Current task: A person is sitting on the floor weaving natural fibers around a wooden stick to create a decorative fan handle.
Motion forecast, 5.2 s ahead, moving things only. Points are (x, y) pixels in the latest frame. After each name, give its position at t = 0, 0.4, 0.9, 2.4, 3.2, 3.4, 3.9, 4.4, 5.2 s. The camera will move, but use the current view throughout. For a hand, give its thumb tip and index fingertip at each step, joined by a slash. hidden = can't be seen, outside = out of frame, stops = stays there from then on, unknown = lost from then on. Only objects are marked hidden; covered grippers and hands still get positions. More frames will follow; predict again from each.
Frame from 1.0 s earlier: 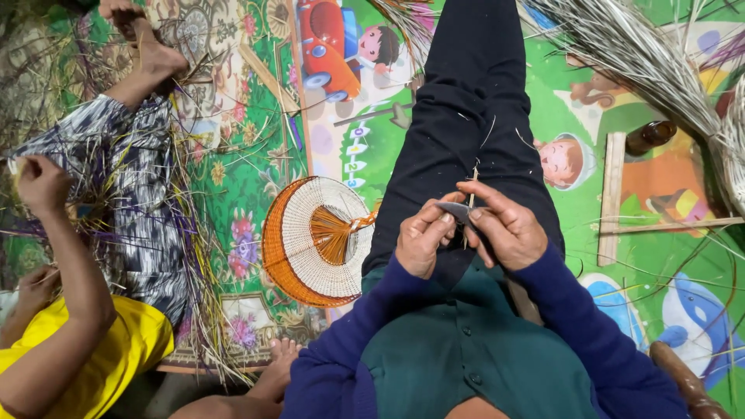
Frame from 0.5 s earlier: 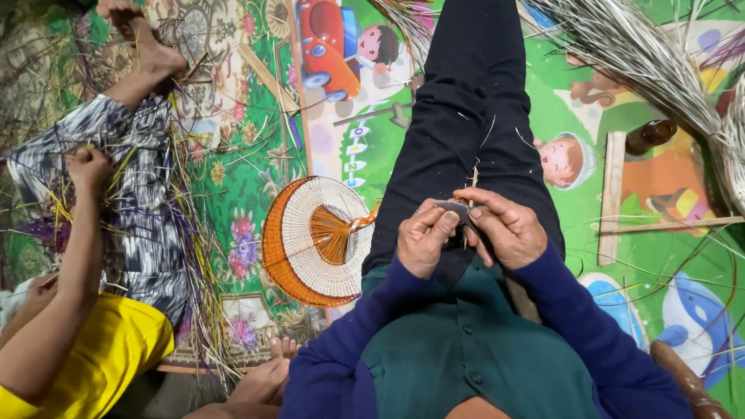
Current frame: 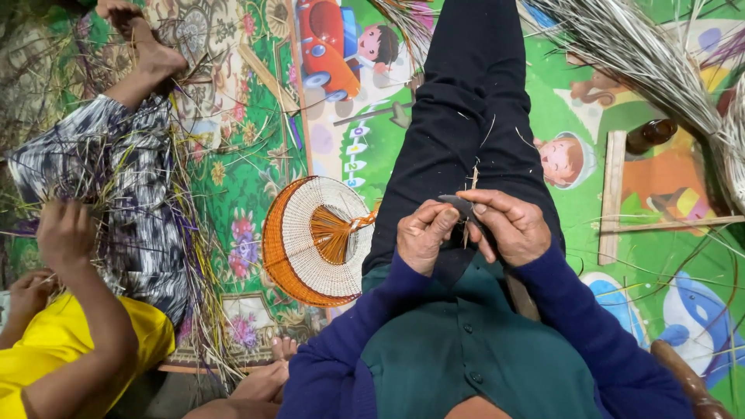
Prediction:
knife with dark curved blade: (489, 241) (491, 242) (491, 242) (489, 244) (484, 244) (517, 224) (608, 231) (614, 220) (559, 201)
thin wooden pin: hidden hidden hidden hidden hidden (441, 206) (425, 218) (410, 229) (421, 217)
split wooden stick: (471, 198) (471, 198) (471, 198) (471, 198) (471, 198) (471, 198) (471, 198) (471, 198) (473, 173)
left hand: (455, 210)/(459, 215) (448, 211)/(454, 199) (455, 217)/(456, 207) (453, 219)/(453, 209) (451, 218)/(449, 211) (446, 213)/(450, 203) (407, 211)/(409, 203) (397, 204)/(390, 195) (406, 209)/(402, 204)
right hand: (481, 209)/(463, 195) (486, 213)/(468, 188) (481, 215)/(463, 198) (479, 217)/(460, 204) (476, 218)/(457, 205) (513, 187)/(500, 165) (608, 203)/(609, 192) (604, 184)/(607, 175) (456, 208)/(472, 165)

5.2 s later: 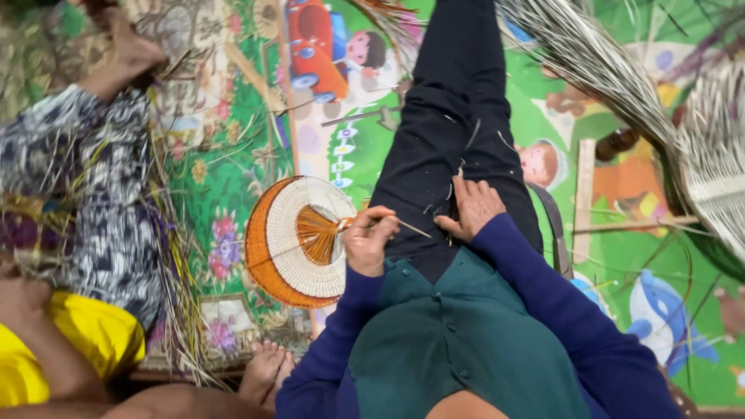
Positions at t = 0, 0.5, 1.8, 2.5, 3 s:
split wooden stick: (459, 186) (474, 199) (401, 218) hidden hidden
left hand: (393, 218)/(390, 212) (389, 218)/(388, 213) (394, 218)/(398, 217) (320, 206)/(313, 185) (368, 202)/(366, 188)
right hand: (441, 220)/(457, 179) (470, 213)/(468, 188) (408, 225)/(399, 228) (442, 199)/(431, 190) (474, 182)/(466, 171)

